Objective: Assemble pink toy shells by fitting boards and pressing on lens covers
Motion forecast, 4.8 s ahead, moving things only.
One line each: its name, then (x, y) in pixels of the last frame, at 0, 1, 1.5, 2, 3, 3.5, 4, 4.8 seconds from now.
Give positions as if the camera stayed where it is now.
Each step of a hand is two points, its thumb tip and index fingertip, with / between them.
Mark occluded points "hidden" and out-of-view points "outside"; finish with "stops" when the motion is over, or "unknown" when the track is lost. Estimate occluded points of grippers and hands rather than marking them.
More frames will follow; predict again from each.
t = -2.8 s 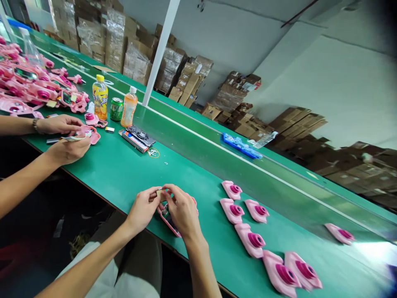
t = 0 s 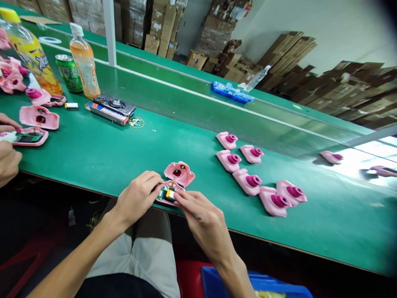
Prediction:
pink toy camera shell: (174, 185) (179, 184) (176, 177) (179, 175) (182, 187) (235, 202) (276, 169) (274, 169)
pink toy camera shell: (34, 127) (34, 127) (34, 127) (34, 127) (34, 127) (34, 127) (131, 155) (152, 165)
left hand: (162, 183)/(166, 187) (164, 199)/(171, 194) (146, 168)/(151, 151) (151, 168)/(157, 151) (173, 183)/(160, 168) (180, 220)/(169, 179) (132, 163)/(122, 146) (128, 167)/(129, 160)
right hand: (181, 200)/(167, 193) (164, 131)/(174, 149) (178, 173)/(168, 161) (176, 181)/(171, 178) (192, 190)/(189, 191) (244, 214)/(242, 214) (259, 162)/(263, 169) (133, 171)/(125, 157)

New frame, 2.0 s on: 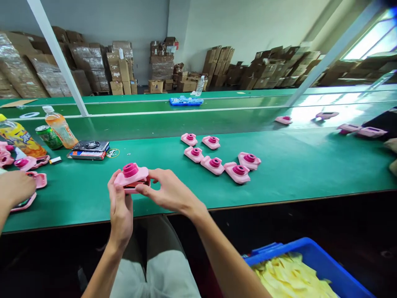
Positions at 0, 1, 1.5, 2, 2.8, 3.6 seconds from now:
pink toy camera shell: (132, 178) (145, 189) (190, 186) (224, 149) stops
pink toy camera shell: (31, 189) (31, 189) (31, 189) (118, 182) (134, 182) (130, 197)
left hand: (116, 181)/(122, 169) (143, 187)/(136, 181) (148, 210)/(141, 186) (116, 187)/(105, 176) (110, 190)/(110, 185) (110, 186)/(114, 178)
right hand: (134, 183)/(136, 183) (155, 187)/(157, 188) (200, 189)/(202, 190) (211, 148)/(216, 151) (112, 191)/(104, 183) (112, 186)/(109, 190)

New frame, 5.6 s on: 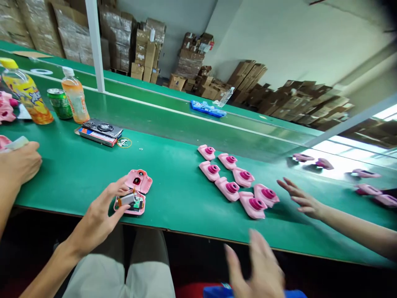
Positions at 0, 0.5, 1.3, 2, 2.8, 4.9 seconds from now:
pink toy camera shell: (134, 193) (134, 193) (139, 194) (139, 191) (129, 195) (268, 203)
pink toy camera shell: (5, 143) (5, 143) (5, 143) (5, 143) (5, 143) (69, 174)
left hand: (127, 203)/(126, 178) (130, 219)/(131, 186) (126, 206)/(131, 201) (127, 215)/(137, 205) (111, 198)/(118, 177) (72, 179)/(77, 170)
right hand: (210, 236)/(222, 212) (139, 208)/(125, 208) (137, 219)/(129, 211) (134, 167)/(144, 179) (131, 200)/(114, 190) unknown

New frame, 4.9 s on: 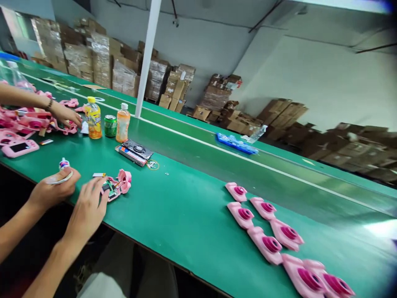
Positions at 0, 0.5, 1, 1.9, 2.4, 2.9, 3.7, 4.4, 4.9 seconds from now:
pink toy camera shell: (115, 186) (160, 218) (171, 216) (164, 226) (164, 230) (170, 233) (168, 228) (167, 228) (170, 230)
yellow adhesive backing paper: hidden hidden hidden (146, 215) outside hidden hidden hidden hidden
left hand: (112, 191)/(116, 183) (136, 205)/(142, 195) (142, 213)/(147, 197) (153, 214)/(153, 200) (154, 211)/(150, 198) (163, 237)/(173, 224) (160, 229)/(162, 233) (163, 252)/(168, 230) (160, 251)/(169, 240)

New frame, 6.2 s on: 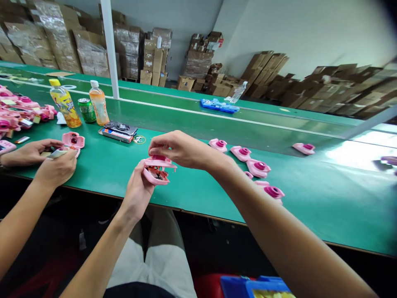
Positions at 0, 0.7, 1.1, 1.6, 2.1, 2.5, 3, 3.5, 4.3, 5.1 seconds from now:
pink toy camera shell: (158, 170) (163, 176) (159, 172) (154, 164) (148, 169) (157, 179) hidden hidden hidden hidden
pink toy camera shell: (71, 143) (71, 143) (71, 143) (71, 143) (71, 143) (71, 143) (71, 143) (71, 143) (153, 173) (154, 174)
yellow adhesive backing paper: hidden hidden hidden hidden hidden hidden hidden (113, 167) (139, 172) (138, 175)
left hand: (145, 158)/(155, 161) (156, 166)/(155, 158) (145, 161)/(153, 159) (151, 162)/(144, 147) (138, 162)/(139, 157) (152, 174)/(151, 168) (152, 193)/(156, 184) (112, 165)/(110, 163) (147, 171)/(145, 164) (142, 170)/(140, 160)
right hand: (151, 152)/(153, 161) (155, 155)/(167, 167) (159, 160)/(155, 158) (146, 152)/(166, 158) (147, 161)/(148, 161) (158, 182)/(159, 167) unknown

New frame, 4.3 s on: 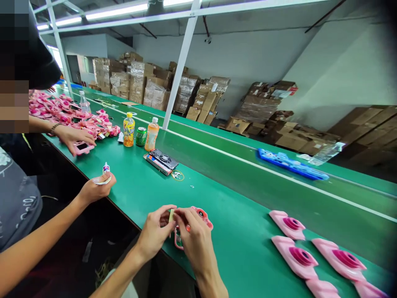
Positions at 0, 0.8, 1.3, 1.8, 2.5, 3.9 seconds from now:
pink toy camera shell: (189, 226) (189, 226) (189, 229) (197, 231) (188, 223) (192, 238)
left hand: (181, 218)/(180, 208) (175, 214)/(174, 198) (175, 210)/(177, 206) (187, 243)/(191, 244) (183, 233)/(191, 233) (183, 251)/(195, 247)
right hand: (177, 212)/(170, 212) (180, 221)/(168, 219) unknown

